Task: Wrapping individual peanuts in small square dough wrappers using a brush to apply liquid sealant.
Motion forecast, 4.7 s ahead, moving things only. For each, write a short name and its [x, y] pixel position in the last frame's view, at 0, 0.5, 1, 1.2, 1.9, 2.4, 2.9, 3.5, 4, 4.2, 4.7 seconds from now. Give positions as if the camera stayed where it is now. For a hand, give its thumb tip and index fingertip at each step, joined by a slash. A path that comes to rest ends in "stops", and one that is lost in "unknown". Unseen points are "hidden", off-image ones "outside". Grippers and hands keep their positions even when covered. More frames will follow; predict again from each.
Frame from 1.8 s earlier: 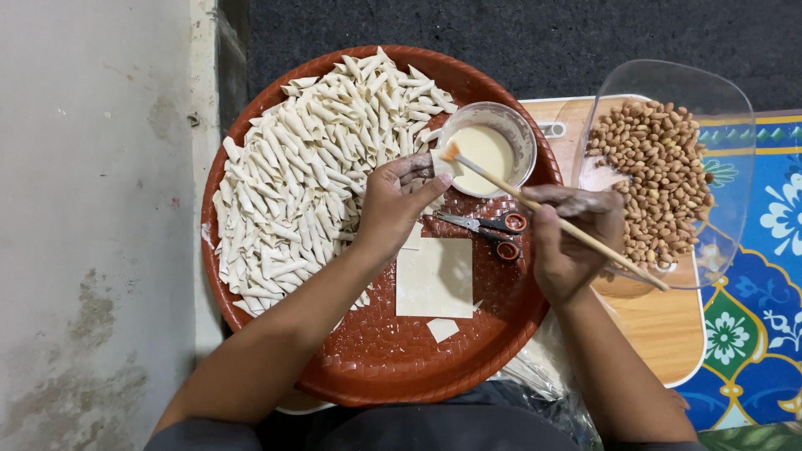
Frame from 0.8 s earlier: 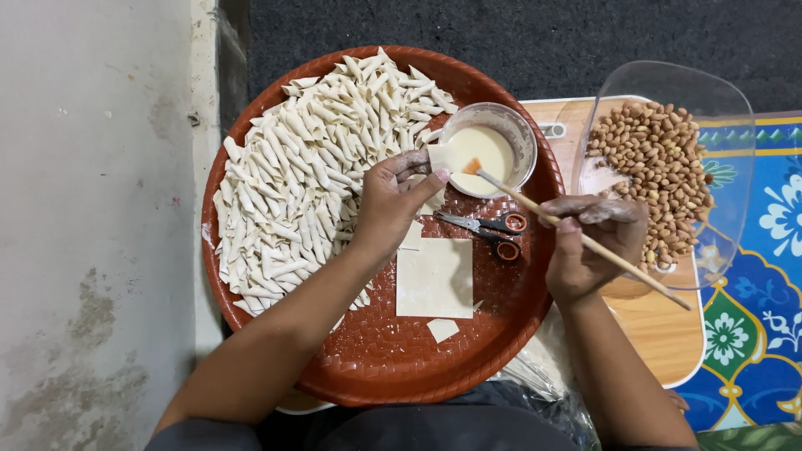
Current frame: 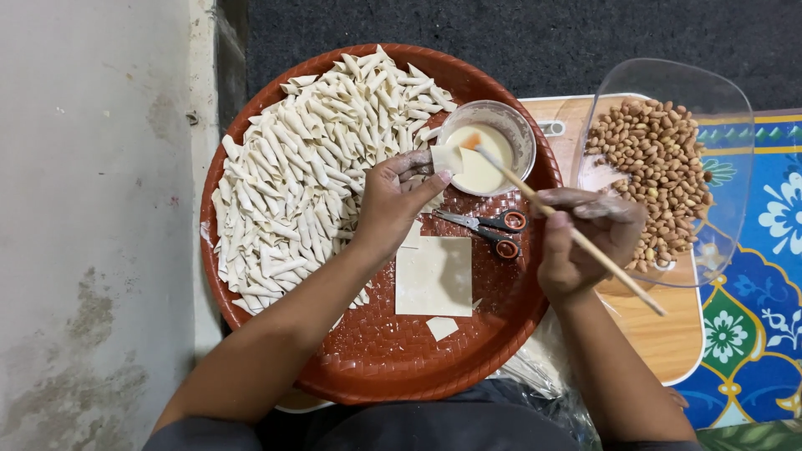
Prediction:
wooden brush with orange bristles: [561, 224] [559, 235] [552, 141] [550, 125] stops
small square dough wrapper: [446, 159] [443, 156] [435, 158] [438, 158] [452, 165] [466, 174] [465, 187] [474, 185] [478, 190] stops
peanut: hidden hidden hidden hidden hidden [511, 185] [472, 191] hidden hidden hidden hidden
left hand: [446, 175]/[430, 157] [448, 170]/[432, 155] [440, 165]/[429, 157] [436, 172]/[428, 155] [448, 181]/[438, 165] [462, 185]/[452, 174] [459, 197]/[456, 177] [468, 197]/[468, 180] [474, 207]/[474, 186] stops
right hand: [559, 209]/[584, 214] [554, 219]/[584, 224] [552, 161]/[638, 122] [616, 186]/[617, 157] [624, 200]/[625, 187] [517, 184]/[523, 178] [481, 192]/[491, 187] [492, 195]/[501, 193] stops

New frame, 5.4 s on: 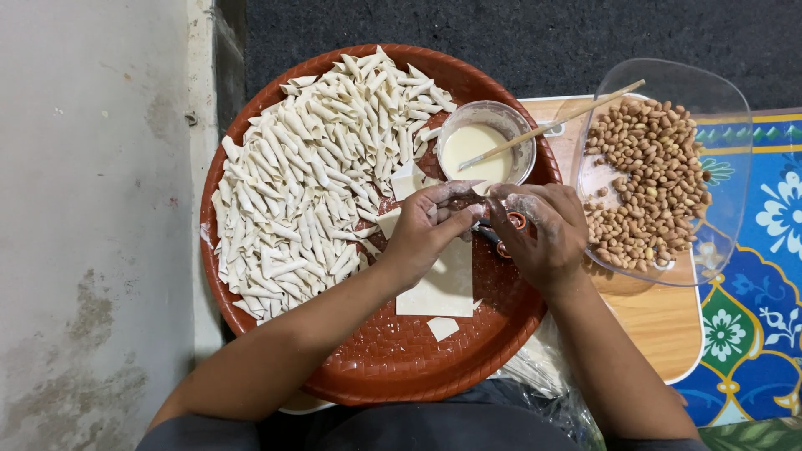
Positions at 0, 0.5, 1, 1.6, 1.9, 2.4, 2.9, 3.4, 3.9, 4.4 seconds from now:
left hand: [475, 214]/[474, 194] [485, 204]/[480, 187] [484, 204]/[479, 186] [468, 210]/[479, 190] [475, 208]/[485, 193] [481, 203]/[477, 193] [483, 206]/[471, 190] [435, 146]/[424, 132] [389, 75]/[397, 73] [371, 228]/[380, 210]
right hand: [490, 195]/[513, 196] [493, 195]/[510, 190] [494, 197]/[509, 192] [495, 193]/[513, 191] [494, 198]/[522, 191] [492, 199]/[515, 189] [498, 206]/[527, 172] [516, 183]/[537, 137] [520, 182]/[531, 149] [505, 166]/[524, 132]

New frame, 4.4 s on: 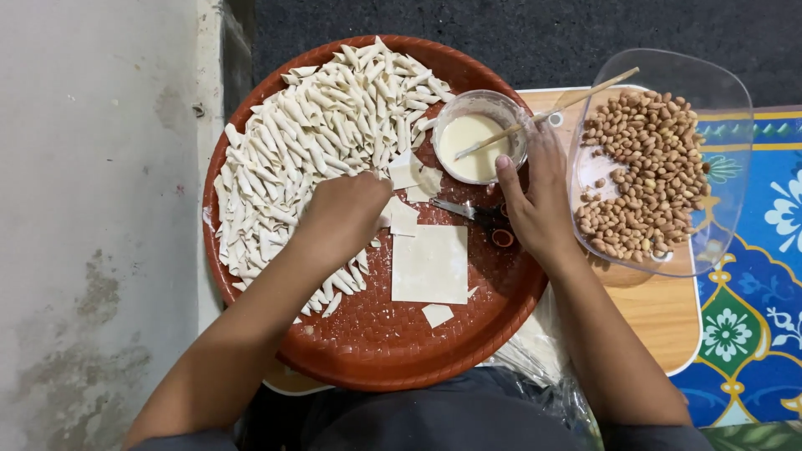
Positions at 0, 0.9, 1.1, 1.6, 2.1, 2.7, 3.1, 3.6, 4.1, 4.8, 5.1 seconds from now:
wooden brush with orange bristles: [544, 115] [566, 124] [564, 144] [594, 165] [560, 194] [586, 195] [584, 186] [566, 200] [594, 204] [554, 131] [554, 131]
small square dough wrapper: [395, 212] [402, 212] [396, 207] [443, 129] [452, 135] [456, 139] [460, 139] [455, 140] stops
left hand: [370, 218]/[380, 201] [370, 208]/[390, 208] [381, 204]/[388, 197] [441, 139]/[424, 130] [457, 150]/[439, 144] [454, 151]/[440, 146] [456, 156]/[442, 149] [453, 156]/[440, 148] [451, 155]/[438, 147] [444, 162]/[430, 145] [446, 164]/[438, 150]
right hand: [503, 156]/[524, 123] [511, 157]/[524, 148] [520, 154]/[536, 159] [559, 147]/[580, 151] [523, 173]/[551, 182] [559, 165]/[577, 178] [556, 156]/[574, 169] [523, 172]/[550, 182] [563, 173]/[588, 183] [600, 140]/[596, 135] [608, 198]/[610, 191]

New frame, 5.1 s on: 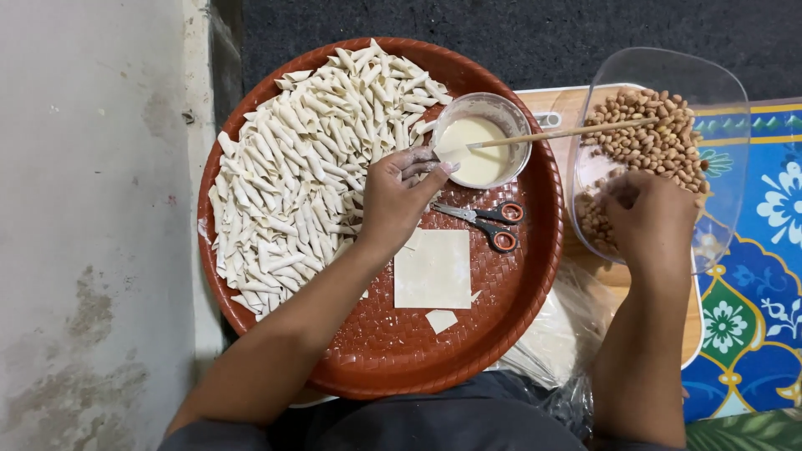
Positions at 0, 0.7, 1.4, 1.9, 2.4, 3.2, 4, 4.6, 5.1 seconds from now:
small square dough wrapper: [451, 149] [453, 151] [460, 159] [469, 176] [478, 166] [486, 178] [485, 183] stops
peanut: hidden hidden [593, 167] [471, 186] hidden hidden hidden hidden hidden
left hand: [447, 172]/[437, 156] [447, 172]/[438, 160] [453, 177]/[440, 158] [458, 192]/[453, 179] [464, 188]/[458, 173] [476, 198]/[474, 180] [477, 201]/[479, 192] [480, 210]/[475, 188] [470, 199]/[470, 185]
right hand: [609, 201]/[611, 194] [604, 205]/[611, 194] [594, 174]/[611, 159] [483, 184]/[484, 182] [483, 188]/[486, 185] [498, 179]/[505, 181] [500, 184]/[501, 189] [502, 187]/[502, 189] [502, 189]/[507, 183]

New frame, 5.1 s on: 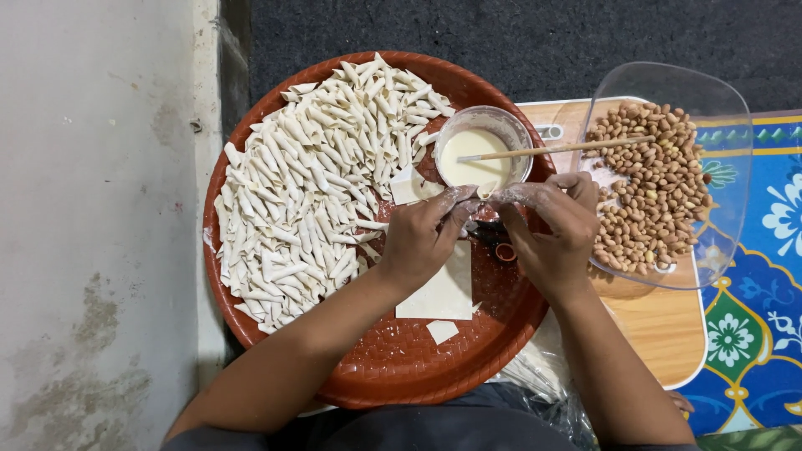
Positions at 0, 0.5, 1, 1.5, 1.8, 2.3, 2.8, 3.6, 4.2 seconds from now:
small square dough wrapper: [484, 193] [477, 193] [481, 195] [479, 195] [478, 194] [484, 193] [477, 200] [346, 96] hidden
left hand: [468, 205]/[468, 191] [468, 203]/[468, 194] [474, 206]/[477, 194] [474, 203]/[471, 188] [475, 200]/[471, 186] [475, 198]/[472, 187] [483, 201]/[468, 196] [354, 110]/[344, 98] [388, 199]/[391, 183]
right hand: [498, 195]/[504, 188] [490, 196]/[492, 199] [491, 194]/[499, 196] [489, 197]/[495, 202] [486, 197]/[491, 200] [489, 199]/[489, 190] [489, 198]/[484, 195] [532, 181]/[553, 144] [528, 172]/[546, 132]

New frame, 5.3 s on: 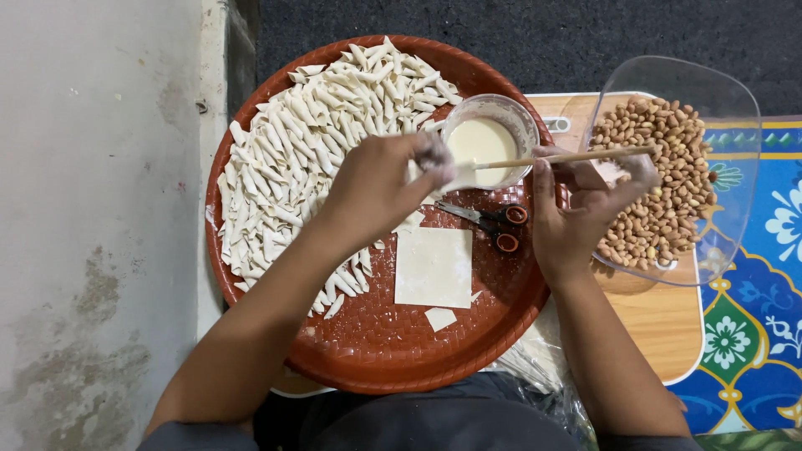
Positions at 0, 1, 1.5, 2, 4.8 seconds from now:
wooden brush with orange bristles: [555, 159] [603, 198] [598, 227] [586, 216] [561, 154]
small square dough wrapper: [459, 175] [464, 145] [465, 146] [468, 147] [456, 139]
left hand: [443, 174]/[445, 166] [454, 164]/[448, 151] [455, 155]/[446, 152] [457, 156]/[448, 154] [449, 150]/[441, 145]
right hand: [533, 164]/[610, 151] [580, 169]/[606, 180] [564, 194]/[586, 206] [558, 182]/[578, 194] unknown

